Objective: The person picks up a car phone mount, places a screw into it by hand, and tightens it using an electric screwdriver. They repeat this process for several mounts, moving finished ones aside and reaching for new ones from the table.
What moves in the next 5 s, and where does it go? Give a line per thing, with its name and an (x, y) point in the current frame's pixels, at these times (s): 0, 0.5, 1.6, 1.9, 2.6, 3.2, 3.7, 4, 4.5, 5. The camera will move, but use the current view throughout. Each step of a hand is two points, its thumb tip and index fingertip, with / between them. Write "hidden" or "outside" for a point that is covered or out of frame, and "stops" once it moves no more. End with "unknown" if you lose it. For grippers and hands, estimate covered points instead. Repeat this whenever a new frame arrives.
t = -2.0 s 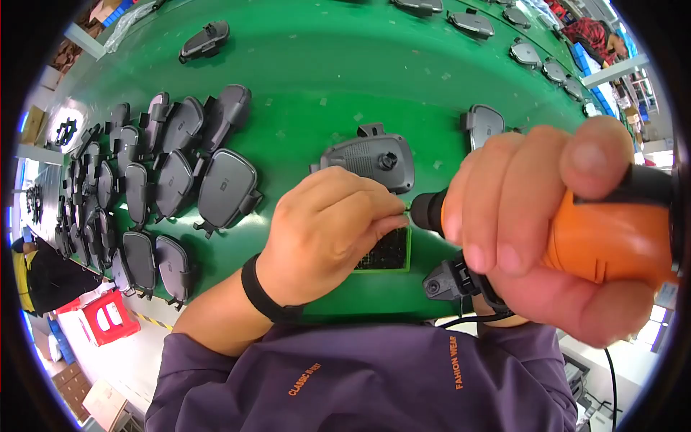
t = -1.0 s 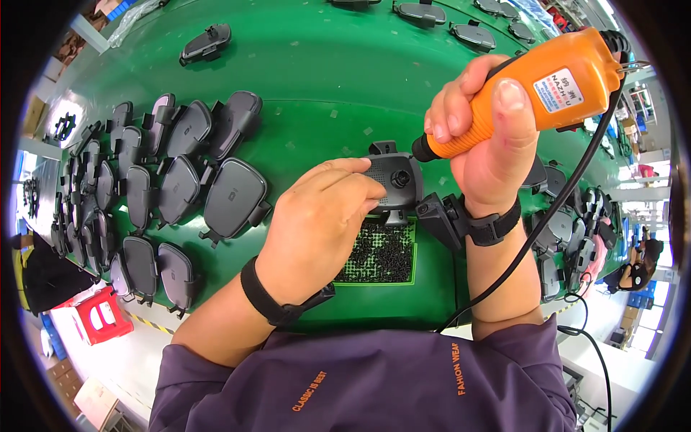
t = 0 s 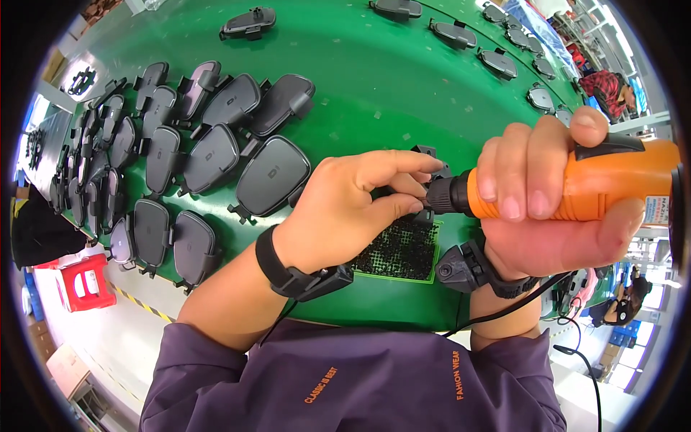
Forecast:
orange electric screwdriver: (567, 184) (566, 185) (507, 166) (507, 161) (586, 236) (607, 248) (599, 247) (594, 249) (595, 247) (589, 256)
black car phone mount: (423, 178) (423, 178) (401, 183) (401, 181) (410, 178) stops
left hand: (411, 205)/(429, 163) (411, 207)/(429, 163) (397, 208)/(399, 168) (396, 209)/(397, 162) (407, 247)/(421, 217) (409, 254)/(407, 249) (428, 242)/(426, 231) (432, 244)/(438, 234) (437, 241)/(439, 232) (439, 248)/(442, 236)
right hand: (642, 234)/(578, 111) (644, 234)/(569, 103) (489, 189)/(444, 128) (485, 178)/(449, 127) (620, 257)/(596, 151) (627, 276)/(607, 168) (630, 279)/(611, 169) (626, 291)/(616, 198) (627, 281)/(607, 190) (618, 286)/(599, 200)

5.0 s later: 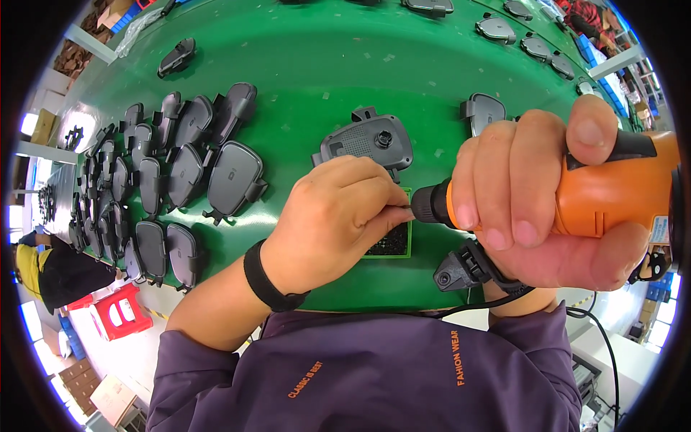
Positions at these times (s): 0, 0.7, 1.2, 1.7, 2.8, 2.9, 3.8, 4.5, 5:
orange electric screwdriver: (561, 192) (536, 116) (522, 112) (532, 121) (569, 146) (562, 139) (442, 159) (370, 15) (351, 16)
black car phone mount: (365, 148) (368, 149) (368, 147) (368, 155) (351, 147) stops
small black screw: (407, 206) (401, 158) hidden hidden hidden hidden hidden hidden hidden
left hand: (397, 216)/(394, 203) (345, 181)/(362, 149) (349, 180)/(363, 147) (352, 188)/(368, 153) (357, 203)/(357, 194) (351, 200)/(353, 188) (355, 211)/(341, 188) (357, 172)/(338, 133) (354, 170)/(337, 132)
right hand: (627, 241)/(551, 97) (574, 122)/(488, 51) (508, 115)/(473, 88) (493, 129)/(465, 92) (638, 192)/(514, 49) (644, 188)/(503, 34) (553, 93)/(380, 9) (330, 4)/(310, 15) (292, 30)/(307, 42)

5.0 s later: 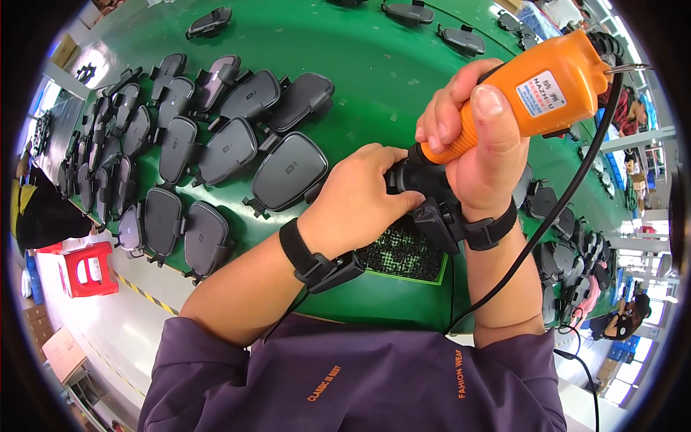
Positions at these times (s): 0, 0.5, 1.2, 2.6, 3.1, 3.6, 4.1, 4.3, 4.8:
orange electric screwdriver: (518, 100) (629, 306) (647, 307) (644, 266) (639, 287) (636, 302) (631, 276) (629, 274) (619, 251)
black car phone mount: (416, 178) (436, 194) outside (250, 18) stops
black car phone mount: outside outside outside outside (482, 185) (411, 167) (429, 174) stops
left hand: (415, 200)/(402, 159) (421, 204)/(420, 163) outside outside (466, 147)/(459, 143) (396, 151)/(391, 142) (395, 252)/(398, 239) (397, 251)/(396, 242) (424, 244)/(423, 235)
right hand: (478, 85)/(456, 87) (636, 342)/(645, 266) (652, 331)/(651, 251) (644, 297)/(642, 232) (649, 321)/(660, 245) (646, 333)/(659, 258) (640, 300)/(625, 210) (629, 303)/(610, 214) (612, 284)/(580, 198)

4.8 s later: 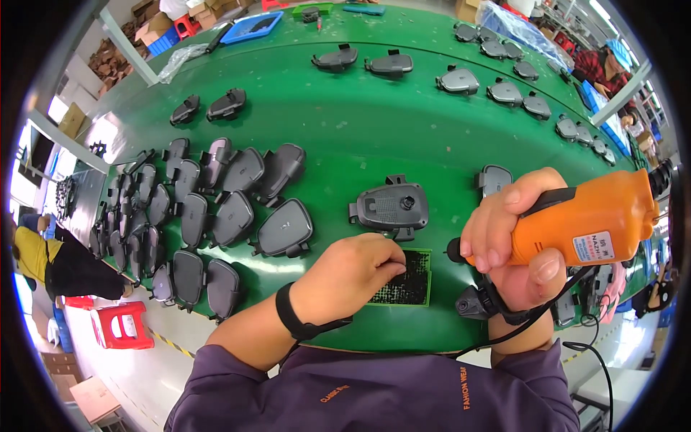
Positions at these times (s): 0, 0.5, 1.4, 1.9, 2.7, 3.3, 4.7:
orange electric screwdriver: (561, 227) (524, 233) (505, 237) (514, 149) (489, 131) (486, 140) (518, 236)
small black screw: hidden hidden (403, 255) (422, 188) hidden hidden hidden
left hand: (399, 271)/(397, 263) (393, 267)/(406, 235) (394, 262)/(414, 226) (370, 238)/(385, 213) (372, 238)/(386, 215) (371, 232)/(386, 209) (385, 276)/(385, 269)
right hand: (546, 267)/(507, 189) (528, 269)/(485, 194) (567, 204)/(494, 135) (519, 132)/(475, 109) (476, 116)/(451, 115) (474, 128)/(452, 114) (552, 258)/(506, 163)

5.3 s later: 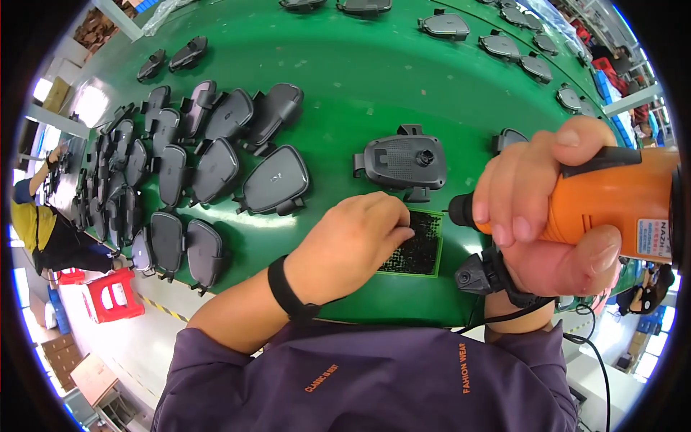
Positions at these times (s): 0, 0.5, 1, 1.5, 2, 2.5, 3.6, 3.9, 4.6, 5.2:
orange electric screwdriver: (578, 205) (529, 202) (522, 208) (518, 209) (520, 210) (515, 178) (518, 207) (512, 209) (435, 133) (417, 123)
black car phone mount: (403, 162) (403, 162) (403, 162) (403, 162) (403, 162) (403, 162) (403, 162) (403, 162) (397, 161) (389, 162)
left hand: (405, 236)/(399, 229) (397, 226)/(417, 190) (401, 228)/(424, 194) (397, 228)/(423, 191) (399, 229)/(426, 194) (384, 201)/(390, 144) (387, 225)/(389, 212) (394, 228)/(393, 215) (390, 192)/(382, 133) (387, 191)/(383, 142)
right hand: (616, 263)/(553, 113) (599, 267)/(517, 105) (601, 295)/(533, 121) (598, 312)/(554, 153) (590, 298)/(547, 163) (616, 238)/(528, 89) (630, 272)/(558, 108) (628, 263)/(550, 114) (501, 96)/(394, 45) (429, 114)/(393, 90)

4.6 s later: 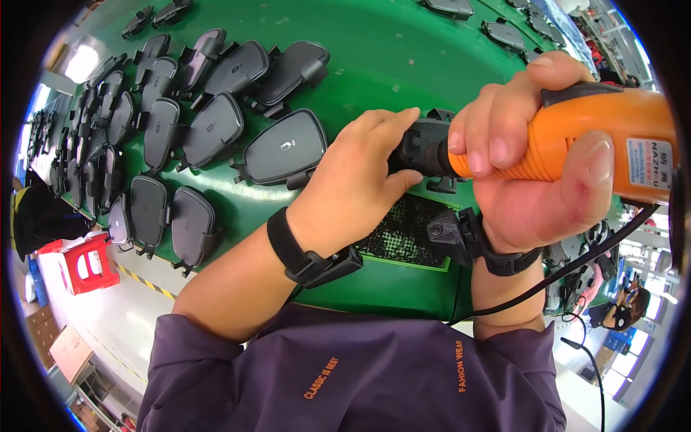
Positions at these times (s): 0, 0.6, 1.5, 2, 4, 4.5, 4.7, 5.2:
orange electric screwdriver: (556, 143) (530, 124) hidden (664, 296) (481, 190) stops
black car phone mount: (423, 146) (413, 145) (453, 157) stops
black car phone mount: hidden hidden outside outside outside (624, 140) (585, 162) (571, 250)
right hand: (619, 135)/(501, 30) (547, 119)/(475, 74) unknown

